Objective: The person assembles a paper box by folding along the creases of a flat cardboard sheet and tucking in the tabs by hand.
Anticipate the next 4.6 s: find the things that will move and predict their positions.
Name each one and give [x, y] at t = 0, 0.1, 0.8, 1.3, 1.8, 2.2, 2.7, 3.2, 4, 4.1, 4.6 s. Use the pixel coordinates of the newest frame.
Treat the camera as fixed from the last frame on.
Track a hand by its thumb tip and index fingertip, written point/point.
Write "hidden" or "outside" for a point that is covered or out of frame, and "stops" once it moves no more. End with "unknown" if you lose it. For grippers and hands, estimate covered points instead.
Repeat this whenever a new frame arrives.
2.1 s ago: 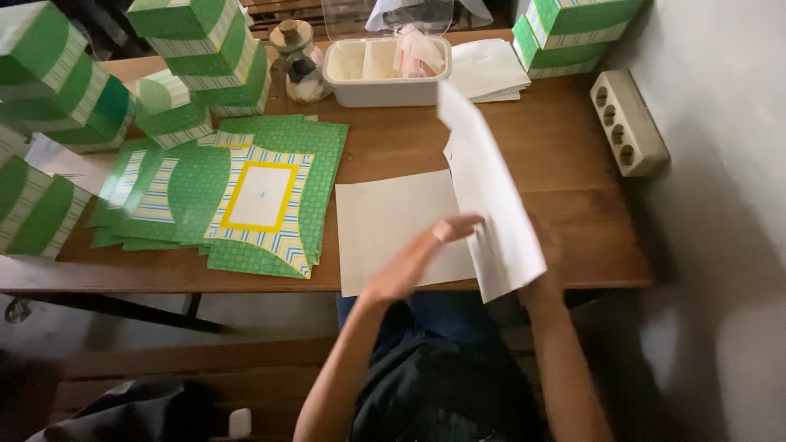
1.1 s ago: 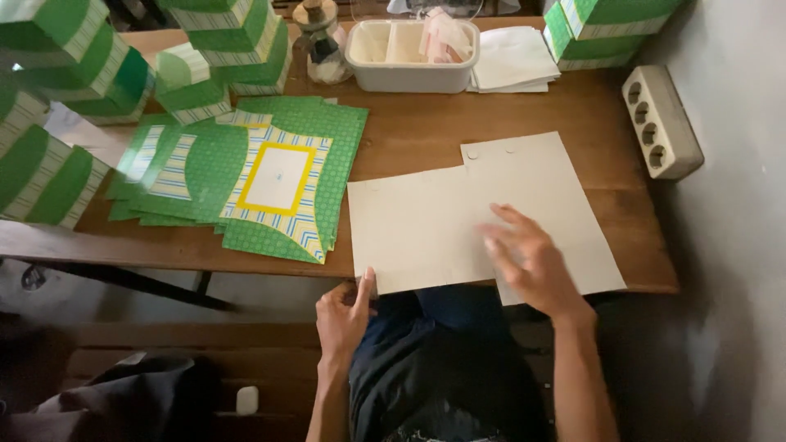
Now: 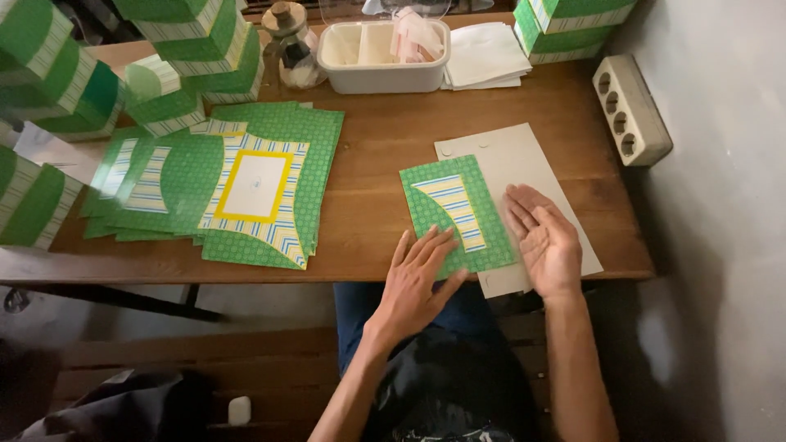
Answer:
left hand: [469, 276]/[459, 245] [470, 279]/[462, 244] [431, 238]/[431, 207] [428, 214]/[421, 178] [425, 266]/[423, 237] [424, 201]/[423, 177] [430, 268]/[424, 233] [422, 234]/[418, 211] [416, 264]/[411, 241] stops
right hand: [537, 208]/[520, 185] [512, 214]/[503, 189] [445, 253]/[446, 216] [442, 253]/[446, 216] [442, 254]/[444, 219] [440, 253]/[446, 215] [442, 251]/[445, 217] [439, 253]/[443, 218] [446, 241]/[457, 204] [457, 235]/[484, 203] [460, 230]/[473, 210]

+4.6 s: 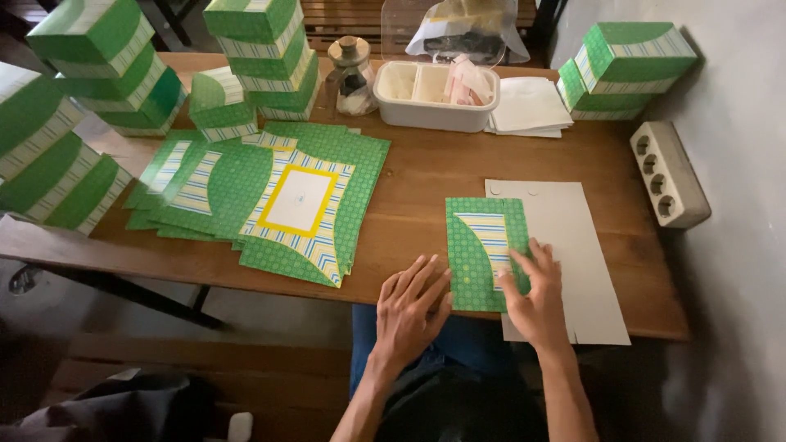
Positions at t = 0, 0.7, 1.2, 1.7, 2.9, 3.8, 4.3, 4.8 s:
green patterned cardboard box blank: [528, 252] [529, 253] [522, 252] [500, 235] [463, 263] [426, 260] stops
left hand: [451, 292]/[452, 274] [469, 306]/[459, 276] [454, 289]/[455, 290] [436, 316]/[423, 266] [475, 324]/[473, 278] [481, 292]/[485, 266] [483, 297]/[489, 263] [485, 295]/[486, 259]
right hand: [497, 268]/[509, 250] [507, 275]/[506, 248] [563, 262]/[538, 246] [519, 245]/[493, 235] [582, 301]/[604, 266] [494, 298]/[485, 267] [493, 234]/[492, 207] [498, 298]/[497, 260]

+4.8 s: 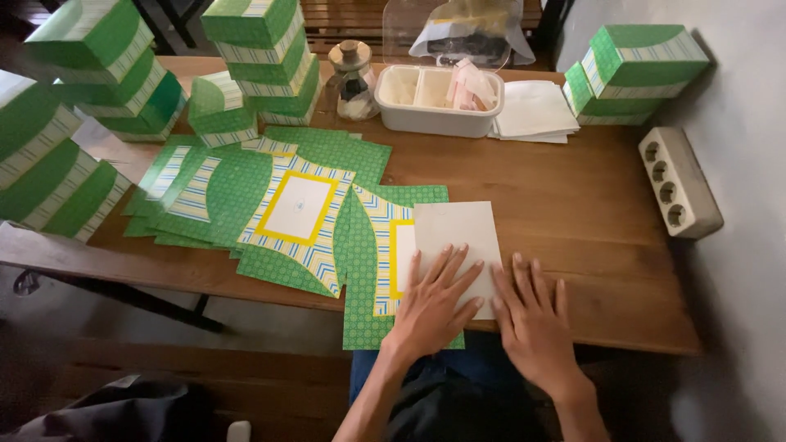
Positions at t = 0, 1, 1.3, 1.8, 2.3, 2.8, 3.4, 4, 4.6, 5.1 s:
green patterned cardboard box blank: [420, 260] [423, 260] [423, 259] [425, 260] [425, 260] [425, 261] [425, 261] [425, 260] [429, 259] [445, 262]
left hand: [481, 301]/[483, 263] [485, 298]/[488, 262] [485, 298]/[486, 260] [486, 300]/[488, 260] [488, 299]/[489, 263] [486, 299]/[488, 263] [486, 300]/[489, 263] [487, 299]/[485, 261] [478, 274]/[450, 230] [472, 254]/[456, 214]
right hand: [495, 304]/[495, 264] [497, 242]/[494, 216] [498, 297]/[494, 259] [497, 298]/[498, 260] [498, 233]/[494, 205] [502, 298]/[497, 261] [501, 302]/[497, 268] [500, 243]/[497, 212] [508, 288]/[508, 260] [511, 291]/[509, 266]

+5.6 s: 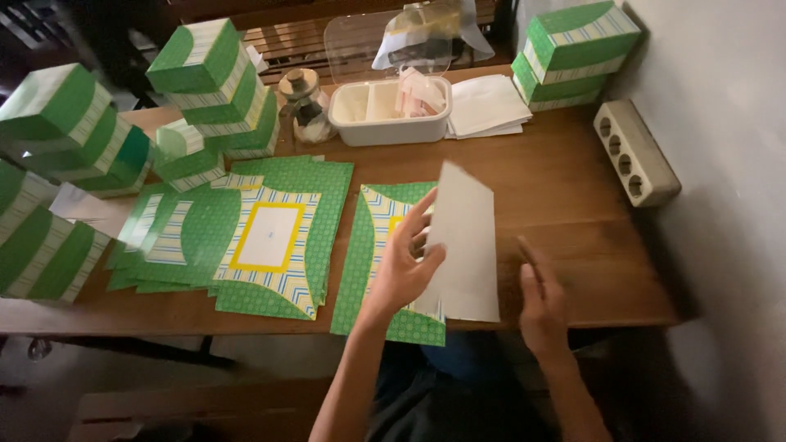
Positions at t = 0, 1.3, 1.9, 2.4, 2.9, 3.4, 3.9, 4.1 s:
green patterned cardboard box blank: [430, 255] [414, 234] [432, 249] [433, 248] [429, 241] [427, 258] [408, 235] [404, 236]
left hand: [442, 254]/[434, 189] [401, 267]/[381, 229] [477, 332]/[473, 277] [474, 327]/[471, 277] [478, 317]/[471, 268] [479, 334]/[468, 286] [458, 327]/[441, 261] [448, 321]/[439, 261]
right hand: [529, 267]/[519, 238] [541, 274]/[548, 243] [562, 291]/[559, 267] [552, 287]/[547, 262] [558, 274]/[550, 254] [554, 286]/[548, 268] [506, 312]/[501, 278] [501, 320]/[496, 282]

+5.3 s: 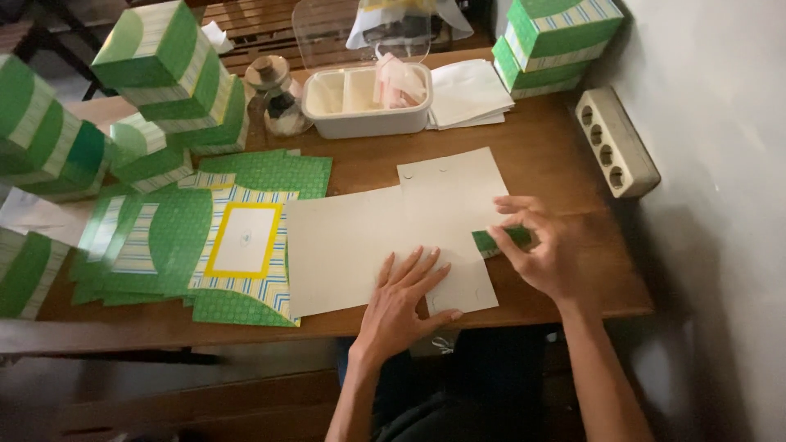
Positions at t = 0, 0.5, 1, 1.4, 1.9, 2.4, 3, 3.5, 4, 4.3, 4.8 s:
left hand: [460, 319]/[451, 265] [468, 260]/[469, 239] [460, 249]/[462, 241] [455, 244]/[460, 237] [449, 239]/[457, 225] [452, 243]/[460, 231] [456, 252]/[467, 240] [458, 254]/[469, 242] [459, 258]/[471, 245] [459, 262]/[471, 250] [469, 272]/[473, 247]
right hand: [485, 230]/[498, 232] [436, 229]/[427, 223] [485, 324]/[482, 294] [481, 293]/[477, 269] [475, 259]/[462, 258] [476, 260]/[457, 263] [484, 252]/[474, 255] [488, 254]/[475, 258] [490, 257]/[474, 261] [490, 255]/[475, 261] [484, 254]/[478, 252]

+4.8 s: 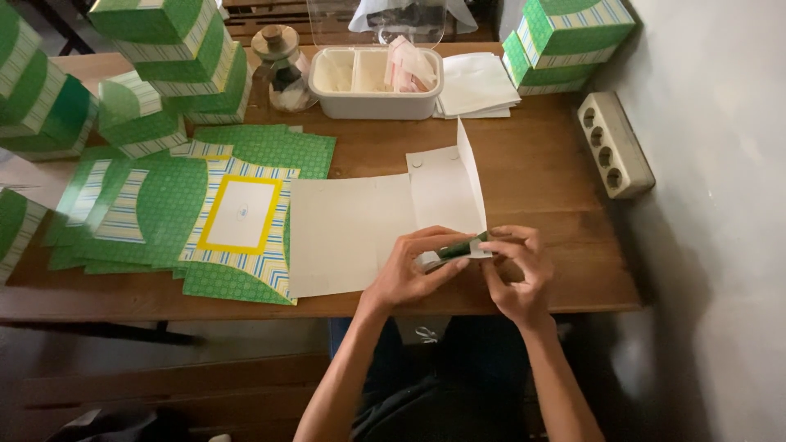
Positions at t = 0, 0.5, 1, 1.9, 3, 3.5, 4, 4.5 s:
left hand: [471, 267]/[477, 243] [466, 263]/[475, 240] [463, 267]/[473, 240] [467, 267]/[472, 253] [468, 269]/[472, 257] [469, 281]/[472, 259] [469, 271]/[473, 259] [471, 278]/[478, 254]
right hand: [484, 250]/[479, 248] [483, 252]/[481, 250] [479, 252]/[480, 249] [484, 253]/[485, 255] [481, 258]/[486, 258] [480, 256]/[489, 256] [477, 258]/[490, 260] [479, 255]/[497, 257]

